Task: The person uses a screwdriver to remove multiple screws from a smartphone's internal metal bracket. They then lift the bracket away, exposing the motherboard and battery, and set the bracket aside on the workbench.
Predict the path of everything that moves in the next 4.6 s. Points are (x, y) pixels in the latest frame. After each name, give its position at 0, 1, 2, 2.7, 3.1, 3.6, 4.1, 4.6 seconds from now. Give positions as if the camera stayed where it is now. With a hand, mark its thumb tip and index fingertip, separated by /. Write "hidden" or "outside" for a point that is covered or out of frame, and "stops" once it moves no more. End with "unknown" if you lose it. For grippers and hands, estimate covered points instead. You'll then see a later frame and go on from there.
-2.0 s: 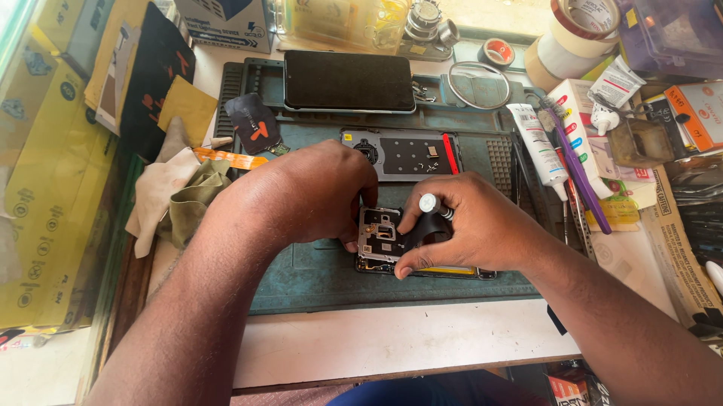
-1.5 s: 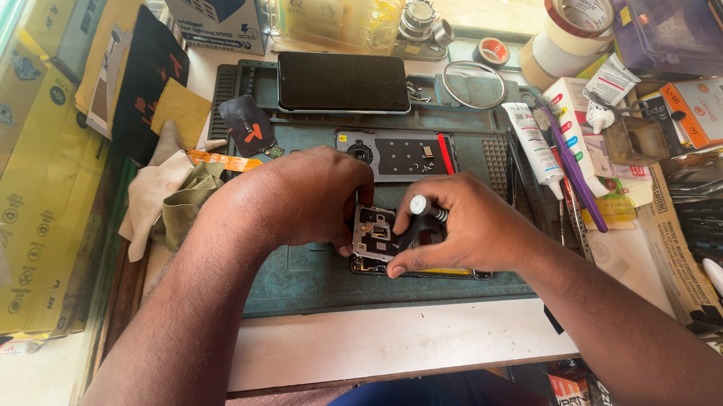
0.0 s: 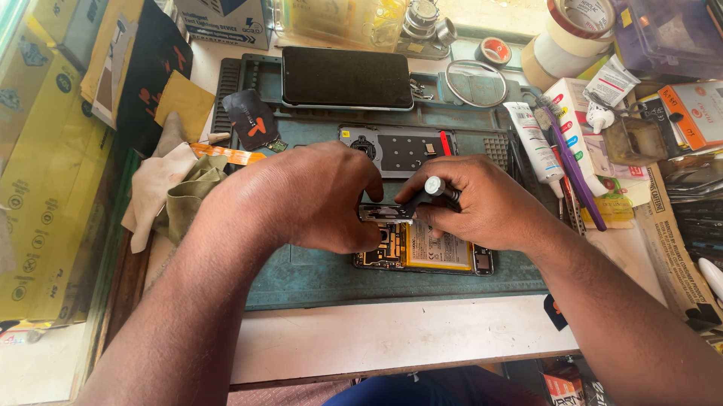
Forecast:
silver precision screwdriver: (443, 191) (440, 197) (442, 189) (446, 188) (451, 191) (453, 181) (455, 162) (465, 142)
metal bracket with black film: (390, 212) (396, 214) (396, 195) (398, 189) (408, 179) (400, 176) (396, 163) (400, 133)
left hand: (366, 240)/(364, 205) (359, 209)/(357, 212) (367, 208)/(362, 200) (365, 199)/(360, 196) (373, 192)/(369, 184) (362, 189)/(358, 184) (366, 177)/(356, 180) (392, 149)/(381, 154)
right hand: (421, 217)/(401, 202) (413, 223)/(414, 205) (405, 208)/(412, 197) (408, 200)/(413, 188) (415, 193)/(416, 176) (414, 194)/(409, 171) (417, 182)/(418, 165) (426, 152)/(429, 142)

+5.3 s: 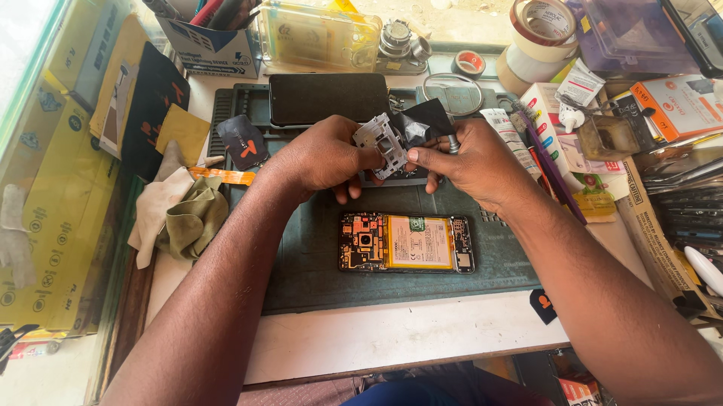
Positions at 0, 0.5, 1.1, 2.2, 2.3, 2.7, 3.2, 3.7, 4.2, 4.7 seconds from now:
silver precision screwdriver: (451, 143) (451, 141) (449, 137) (467, 118) (470, 120) (456, 123) (464, 103) (442, 115) (456, 109) (447, 117)
metal bracket with black film: (386, 144) (389, 138) (393, 139) (399, 112) (396, 108) (364, 93) (352, 86) (355, 84) (355, 89) (355, 91)
left hand: (381, 163)/(379, 169) (381, 153)/(374, 150) (399, 161)/(379, 123) (386, 111)/(381, 78) (380, 109)/(376, 79) (346, 92)/(344, 66) (332, 83)/(330, 55) (333, 81)/(332, 50) (334, 86)/(333, 59) (334, 88)/(332, 60)
right hand: (410, 155)/(406, 149) (412, 149)/(413, 148) (415, 152)/(421, 160) (427, 126)/(432, 142) (428, 122)/(433, 139) (427, 125)/(427, 132) (438, 103)/(434, 100) (414, 117)/(413, 103) (472, 80)/(448, 102) (427, 130)/(436, 113)

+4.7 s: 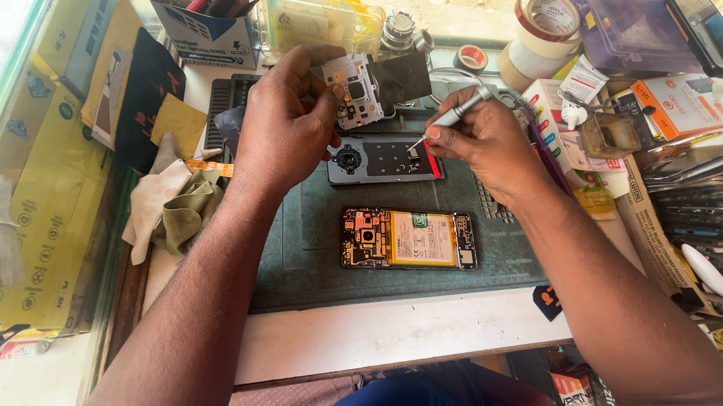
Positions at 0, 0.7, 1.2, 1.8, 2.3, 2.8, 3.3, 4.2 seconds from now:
silver precision screwdriver: (452, 117) (451, 114) (455, 111) (463, 105) (464, 108) (468, 106) (479, 101) (475, 144)
metal bracket with black film: (360, 90) (364, 92) (366, 93) (365, 96) (363, 95) (361, 99) (365, 111) (391, 142)
left hand: (340, 87)/(338, 57) (345, 94)/(341, 62) (342, 92)/(343, 56) (336, 91)/(342, 56) (335, 91)/(340, 55) (331, 97)/(336, 68) (334, 107)/(328, 93) (383, 155)/(366, 133)
right hand: (432, 130)/(441, 113) (432, 125)/(440, 108) (436, 114)/(444, 105) (443, 109)/(450, 101) (446, 109)/(450, 106) (453, 106)/(451, 105) (464, 99)/(459, 105) (433, 150)/(430, 132)

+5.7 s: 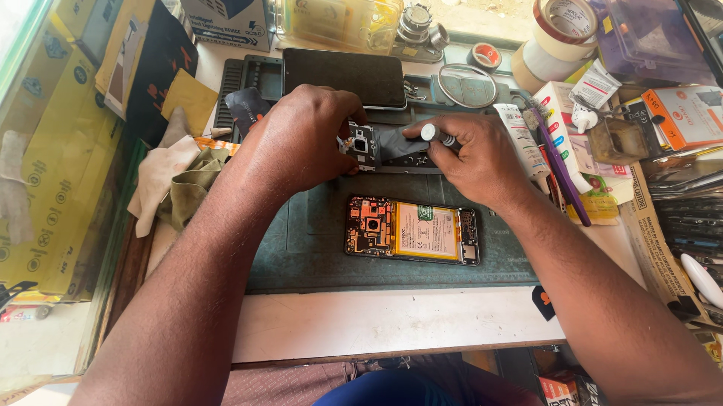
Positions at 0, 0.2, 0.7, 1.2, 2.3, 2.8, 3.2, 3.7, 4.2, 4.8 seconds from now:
silver precision screwdriver: (441, 136) (440, 138) (484, 130) (482, 145) (462, 167) stops
left hand: (351, 165)/(357, 123) (350, 163)/(355, 126) (348, 168)/(349, 129) (353, 187)/(354, 158) (354, 186)/(346, 162) (358, 190)/(340, 187) (372, 195)/(354, 210) (368, 203)/(351, 217) (365, 197)/(355, 211) (371, 196)/(357, 213)
right hand: (431, 143)/(410, 130) (432, 144)/(410, 130) (469, 148)/(467, 128) (469, 162)/(483, 148) (433, 286)/(420, 206) (430, 284)/(420, 203) (431, 288)/(420, 202) (429, 291)/(414, 206) (431, 226)/(422, 208) (421, 262)/(413, 209)

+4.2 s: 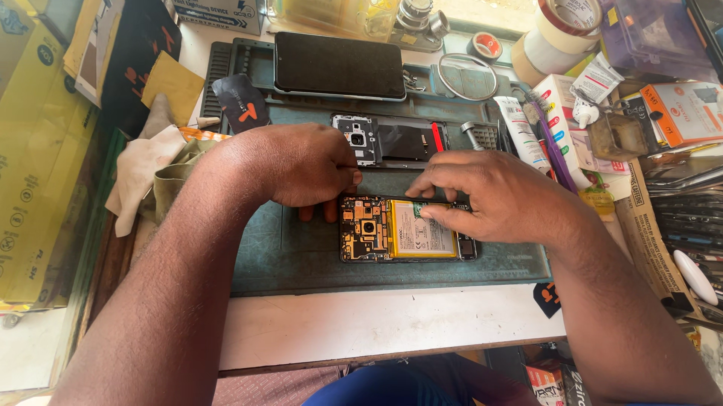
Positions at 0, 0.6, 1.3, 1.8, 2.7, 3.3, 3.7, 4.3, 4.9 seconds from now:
opened smartphone with yellow-edged battery: (408, 229) (408, 229) (408, 229) (406, 229) (433, 186) (436, 185) (435, 180) stops
left hand: (356, 182)/(344, 198) (363, 182)/(347, 200) (361, 182)/(346, 198) (357, 187)/(346, 200) (408, 167)/(348, 163) (427, 138)/(355, 164) (425, 128)/(353, 165) (424, 125)/(357, 161) (429, 125)/(359, 165)
right hand: (427, 215)/(418, 196) (416, 254)/(408, 197) (411, 242)/(416, 201) (419, 280)/(401, 190) (455, 209)/(401, 136) (463, 178)/(408, 125) (460, 170)/(402, 125) (459, 162)/(402, 123) (460, 158)/(399, 134)

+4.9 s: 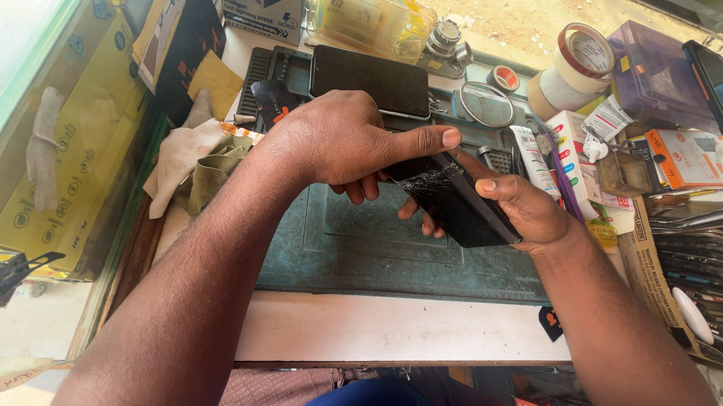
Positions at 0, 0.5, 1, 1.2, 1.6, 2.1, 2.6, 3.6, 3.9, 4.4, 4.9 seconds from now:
opened smartphone with yellow-edged battery: (451, 200) (450, 201) (450, 201) (450, 209) (433, 209) (438, 192) (444, 223) (448, 244) (447, 247) (447, 248) (424, 239)
left hand: (454, 145)/(375, 179) (454, 146)/(375, 181) (447, 148)/(377, 180) (443, 159)/(371, 182) (413, 213)/(373, 172) (401, 216)/(426, 158) (423, 218)/(418, 207) (442, 206)/(434, 215) (441, 209)/(434, 219) (439, 209)/(443, 196) (444, 181)/(433, 164)
right hand: (481, 182)/(416, 152) (483, 184)/(418, 152) (482, 188)/(418, 175) (483, 204)/(420, 193) (451, 244)/(416, 185) (441, 237)/(424, 165) (461, 240)/(413, 217) (466, 239)/(401, 230) (463, 242)/(401, 230) (461, 239)/(399, 226) (433, 277)/(404, 214)

